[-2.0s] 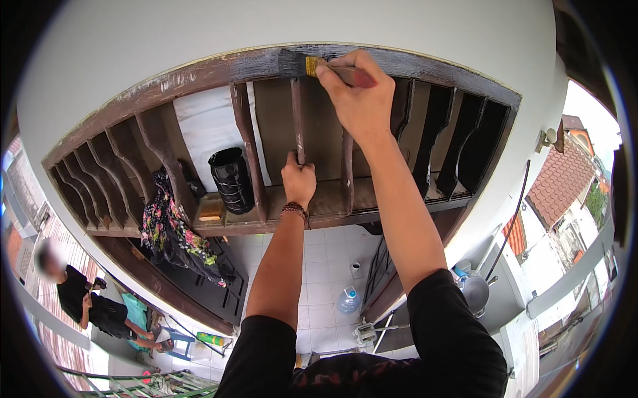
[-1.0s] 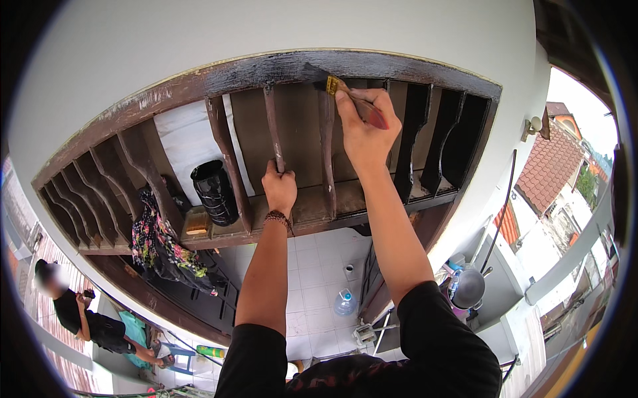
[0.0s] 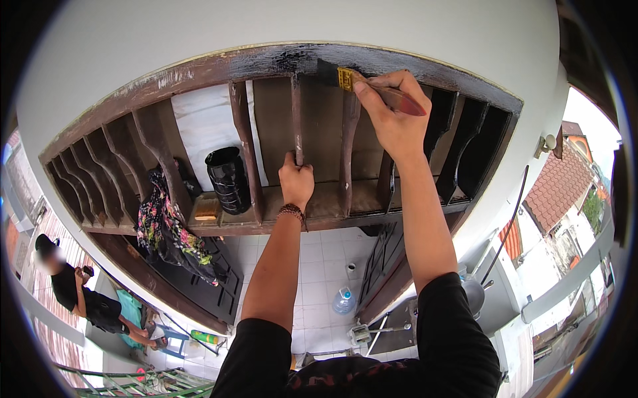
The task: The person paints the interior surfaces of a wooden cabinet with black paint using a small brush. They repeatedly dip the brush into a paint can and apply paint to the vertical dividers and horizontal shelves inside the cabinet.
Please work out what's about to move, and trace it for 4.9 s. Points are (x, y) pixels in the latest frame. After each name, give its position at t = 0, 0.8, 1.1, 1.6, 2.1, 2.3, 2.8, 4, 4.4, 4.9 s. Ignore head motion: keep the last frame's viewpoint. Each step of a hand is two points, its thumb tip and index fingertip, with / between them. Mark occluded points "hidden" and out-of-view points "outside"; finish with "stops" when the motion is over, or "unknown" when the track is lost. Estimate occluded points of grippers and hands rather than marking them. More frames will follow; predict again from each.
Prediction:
paintbrush with red-tipped wooden handle: (367, 87) (346, 75) (345, 98) (364, 105) (392, 67) (394, 66) (404, 58) (384, 88) (369, 83) (388, 71)
right hand: (361, 84)/(371, 86) (340, 74)/(350, 71) (339, 102)/(352, 101) (354, 105)/(367, 101) (384, 69)/(391, 61) (387, 69)/(391, 62) (402, 63)/(404, 56) (386, 96)/(389, 90) (365, 89)/(369, 79) (383, 73)/(392, 70)

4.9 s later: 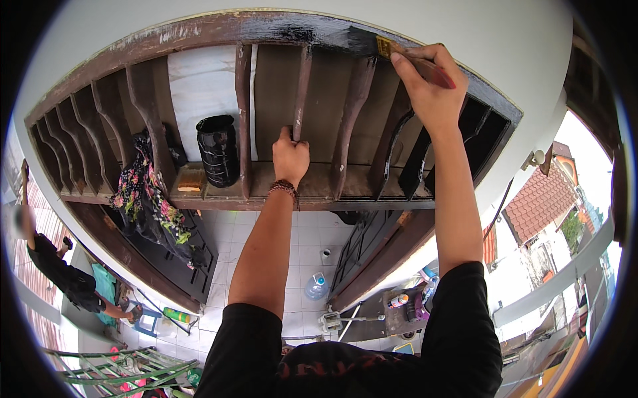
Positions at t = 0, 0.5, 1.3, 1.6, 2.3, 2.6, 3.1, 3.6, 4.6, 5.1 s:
paintbrush with red-tipped wooden handle: (402, 57) (344, 92) (341, 88) (347, 96) (363, 109) (332, 104) (330, 95) (351, 93) (377, 102) (338, 92)
right hand: (397, 57)/(406, 56) (336, 96)/(354, 101) (321, 104)/(331, 95) (335, 106)/(343, 102) (347, 110)/(364, 116) (319, 105)/(336, 105) (323, 100)/(338, 94) (337, 95)/(353, 94) (357, 96)/(375, 102) (332, 91)/(346, 92)

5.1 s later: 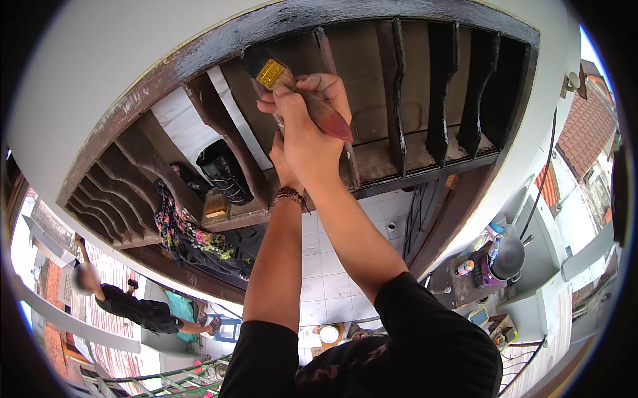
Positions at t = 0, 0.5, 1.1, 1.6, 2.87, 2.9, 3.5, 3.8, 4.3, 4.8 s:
paintbrush with red-tipped wooden handle: (290, 88) (327, 83) (306, 63) (292, 88) (302, 84) (322, 75) (450, 85) (459, 248) (426, 284) (463, 289)
left hand: (298, 136)/(292, 133) (299, 139)/(296, 133) (298, 140)/(295, 136) (299, 133)/(295, 131) (299, 138)/(296, 136) (299, 141)/(296, 138) (300, 139)/(297, 134) (296, 140)/(294, 131) (286, 148)/(283, 135) (285, 147)/(283, 133)
right hand: (281, 90)/(301, 83) (313, 76)/(330, 84) (299, 56)/(314, 49) (280, 98)/(293, 93) (303, 91)/(311, 86) (313, 82)/(322, 77) (450, 91)/(468, 98) (465, 247)/(466, 248) (433, 277)/(430, 282) (470, 285)/(467, 289)

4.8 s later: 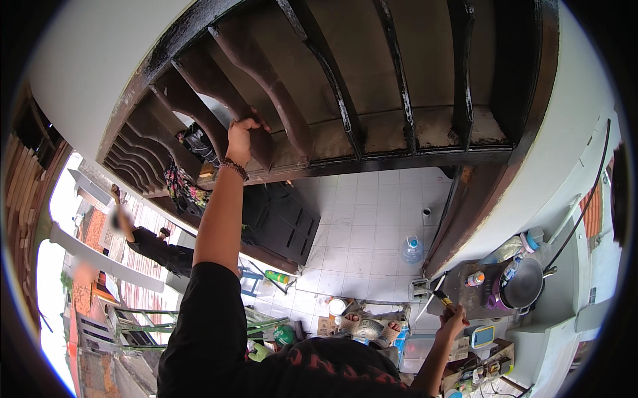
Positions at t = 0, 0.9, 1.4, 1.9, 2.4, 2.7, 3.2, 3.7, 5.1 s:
paintbrush with red-tipped wooden handle: (450, 304) (445, 294) (448, 299) (327, 188) (260, 162) (280, 173) (396, 221) (415, 255) (198, 120)
left hand: (254, 122)/(255, 110) (253, 120)/(258, 112) (251, 116)/(255, 113) (271, 113)/(272, 104) (268, 114)/(271, 105) (271, 114)/(273, 106) (266, 116)/(269, 106) (266, 117)/(269, 108) unknown
right hand: (459, 303)/(455, 306) (452, 288)/(451, 291) (458, 297)/(455, 299) (335, 196)/(344, 178) (276, 161)/(267, 155) (317, 172)/(286, 176) (424, 242)/(416, 229) (429, 271)/(436, 261) (198, 122)/(201, 118)

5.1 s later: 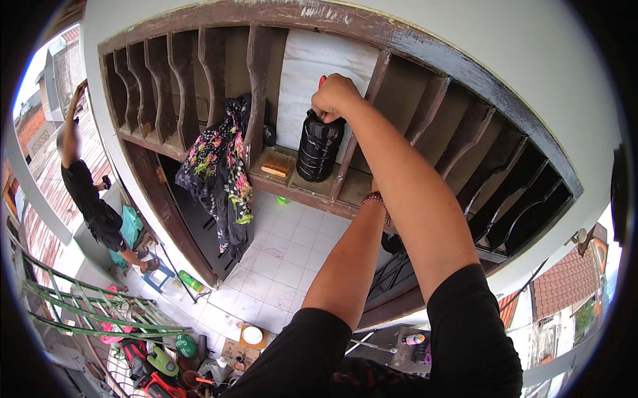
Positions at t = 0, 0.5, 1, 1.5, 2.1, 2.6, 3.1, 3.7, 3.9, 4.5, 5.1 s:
paintbrush with red-tipped wooden handle: (320, 107) (322, 113) (326, 89) (327, 99) (327, 101) (335, 96) (332, 95) (334, 104) (340, 107) (330, 104) (364, 81)
right hand: (322, 110)/(324, 108) (320, 117)/(323, 117) (323, 80)/(330, 83) (326, 87)/(329, 89) (328, 96)/(322, 91) (336, 99)/(334, 86) (337, 94)/(333, 82) (335, 98)/(331, 90) (340, 104)/(334, 98) (332, 95)/(324, 97) (367, 77)/(368, 70)

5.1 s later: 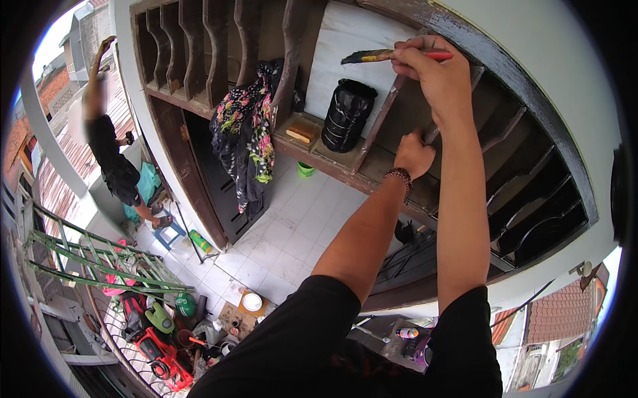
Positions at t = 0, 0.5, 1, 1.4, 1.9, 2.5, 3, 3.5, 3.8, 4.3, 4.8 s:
paintbrush with red-tipped wooden handle: (395, 55) (491, 251) (463, 280) (507, 192) (512, 145) (519, 149) (529, 142) (533, 140) (535, 138) (542, 152) (540, 148)
left hand: (425, 147)/(425, 139) (411, 142)/(412, 135) (401, 141)/(405, 129) (402, 141)/(405, 130) (387, 130)/(388, 121) (385, 132)/(391, 127) (404, 143)/(407, 131) stops
right hand: (398, 51)/(400, 45) (496, 263)/(497, 259) (467, 294)/(467, 289) (504, 201)/(505, 200) (514, 144)/(514, 144) (523, 146)/(518, 147) (536, 130)/(530, 136) (544, 134)/(534, 137) (545, 132)/(534, 135) (552, 146)/(541, 148) (547, 147)/(537, 146)

